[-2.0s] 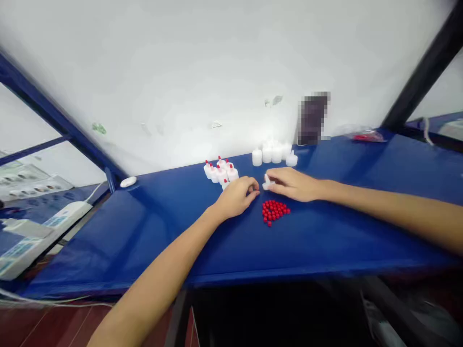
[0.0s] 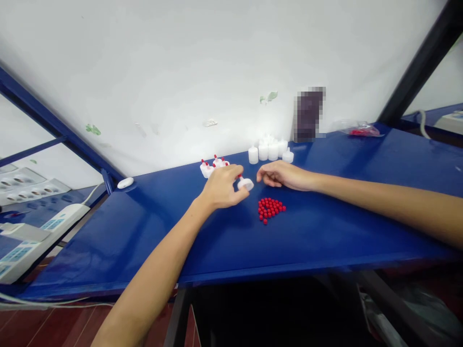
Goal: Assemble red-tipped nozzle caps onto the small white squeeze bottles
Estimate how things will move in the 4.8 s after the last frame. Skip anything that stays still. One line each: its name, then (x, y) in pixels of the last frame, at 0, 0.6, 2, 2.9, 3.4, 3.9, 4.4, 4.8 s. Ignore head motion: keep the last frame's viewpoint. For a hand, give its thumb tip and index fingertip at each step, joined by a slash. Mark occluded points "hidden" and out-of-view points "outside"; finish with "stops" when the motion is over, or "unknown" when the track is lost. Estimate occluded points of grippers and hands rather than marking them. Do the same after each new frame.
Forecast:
white nozzle cap: (246, 184) (210, 170) hidden hidden hidden hidden hidden hidden
white nozzle cap: (288, 155) (288, 155) (272, 178) (272, 179) (271, 177) (265, 174) (264, 182) (263, 182)
small red tip: hidden hidden hidden hidden hidden (256, 192) (253, 177) (253, 176)
left hand: (244, 187)/(236, 184) (212, 170)/(214, 177) (219, 174)/(219, 174) (253, 199)/(265, 196) (255, 202)/(273, 201) (254, 193)/(258, 193) (255, 178)/(252, 179) (255, 177)/(251, 178)
right hand: (259, 168)/(260, 183) (266, 169)/(266, 177) (277, 176)/(273, 179) (273, 184)/(268, 176) (271, 182)/(268, 178) (265, 181)/(260, 174) (263, 188)/(261, 180) (261, 189)/(262, 183)

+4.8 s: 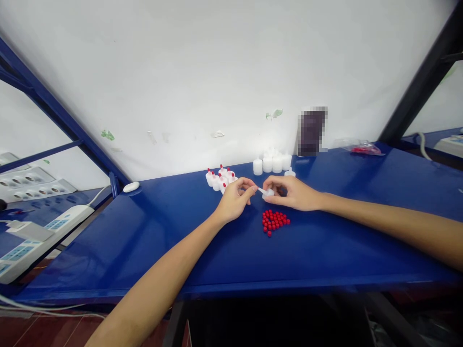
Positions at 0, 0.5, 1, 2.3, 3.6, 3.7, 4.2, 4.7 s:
white nozzle cap: (268, 194) (264, 190) (260, 194) (214, 180) hidden hidden hidden hidden
white nozzle cap: (289, 173) (289, 173) (289, 173) (287, 173) (275, 181) stops
small red tip: (257, 187) (259, 180) (258, 185) (213, 171) hidden hidden hidden hidden
left hand: (259, 188)/(255, 188) (265, 198)/(261, 182) (261, 196)/(259, 190) (225, 185)/(217, 173) (245, 187)/(244, 183) (253, 195)/(255, 194) (262, 207)/(267, 206) (258, 208)/(270, 208)
right hand: (265, 200)/(265, 194) (263, 194)/(265, 192) (264, 194)/(265, 197) (285, 175)/(286, 175) (277, 182)/(272, 174) (276, 183)/(272, 174) (276, 186)/(274, 182) (275, 186)/(273, 182)

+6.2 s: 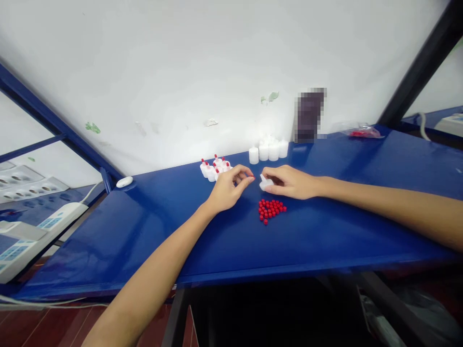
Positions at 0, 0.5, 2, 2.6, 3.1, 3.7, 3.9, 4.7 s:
white nozzle cap: (266, 182) (264, 184) (258, 190) hidden hidden hidden hidden hidden
white nozzle cap: (254, 151) (254, 151) (253, 152) (272, 168) (273, 176) (277, 174) (279, 175) (273, 173)
left hand: (255, 179)/(252, 179) (257, 177)/(254, 177) (261, 193)/(252, 185) (246, 183)/(240, 184) (230, 181)/(223, 175) (260, 187)/(256, 196) (254, 196)/(258, 199) (260, 202)/(266, 204)
right hand: (263, 190)/(270, 186) (261, 190)/(266, 186) (251, 161)/(246, 148) (272, 171)/(265, 168) (273, 177)/(265, 176) (272, 175)/(270, 178) (273, 178)/(272, 181) (270, 178)/(264, 175)

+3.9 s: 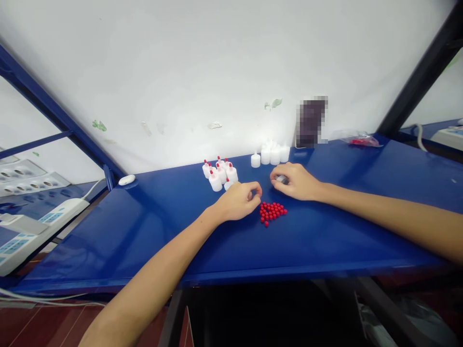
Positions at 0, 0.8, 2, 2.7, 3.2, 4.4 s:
white nozzle cap: (280, 178) (274, 177) (264, 182) (224, 164) (224, 165) (221, 169)
small red tip: hidden (264, 204) (259, 171) (234, 163) (218, 158) (218, 158)
left hand: (255, 199)/(259, 201) (261, 204)/(267, 207) (266, 190)/(263, 172) (227, 161)/(225, 168) (232, 169)/(218, 168) (227, 170)/(222, 175)
right hand: (274, 182)/(273, 184) (271, 181)/(265, 178) (263, 185)/(274, 182) (272, 176)/(279, 184) (275, 180)/(272, 179) (272, 188)/(272, 180)

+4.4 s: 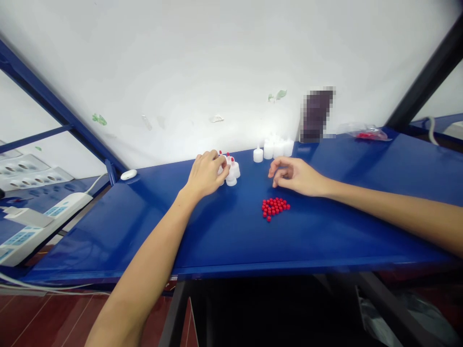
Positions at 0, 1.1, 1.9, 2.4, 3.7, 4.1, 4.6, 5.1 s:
white nozzle cap: (258, 153) (259, 154) (277, 171) (273, 173) (243, 164) (220, 156) (220, 162) (220, 166)
small red tip: hidden hidden hidden hidden (238, 154) (215, 148) hidden hidden
left hand: (229, 165)/(224, 170) (261, 197)/(277, 196) (263, 196)/(275, 198) (263, 189)/(263, 190) (242, 165)/(241, 161) (220, 155)/(217, 155) (235, 175)/(221, 157) (227, 166)/(222, 161)
right hand: (275, 183)/(274, 175) (264, 160)/(253, 149) (272, 177)/(268, 171) (269, 176)/(268, 175) (268, 179)/(261, 174) (271, 173)/(266, 171) (271, 177)/(266, 176) (271, 178)/(265, 177)

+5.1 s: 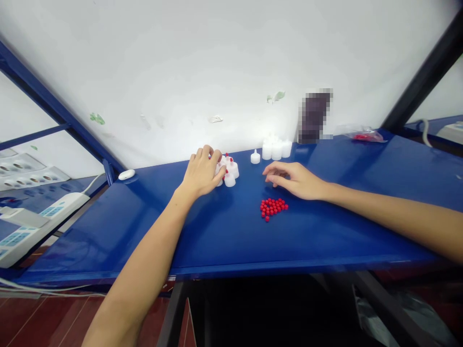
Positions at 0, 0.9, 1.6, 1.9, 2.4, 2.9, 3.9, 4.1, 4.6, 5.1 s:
white nozzle cap: (255, 157) (255, 157) (255, 157) (255, 157) (253, 157) (260, 165) (274, 188) (274, 188) (274, 187) (266, 194)
small red tip: hidden hidden hidden hidden hidden hidden (280, 199) (279, 192) (275, 180) (267, 187)
left hand: (226, 166)/(220, 161) (221, 165)/(222, 162) (226, 173)/(225, 169) (225, 162)/(221, 164) (263, 187)/(247, 191) (257, 192)/(246, 191) (254, 186)/(240, 190) (255, 186)/(242, 190) (256, 188)/(246, 195) (255, 185)/(262, 178)
right hand: (269, 179)/(264, 178) (268, 180)/(263, 180) (268, 182)/(262, 180) (269, 178)/(263, 175) (253, 171)/(245, 158) (267, 171)/(255, 165) (284, 201)/(276, 203) (281, 195)/(277, 196) (278, 182)/(275, 183) (273, 184)/(273, 187)

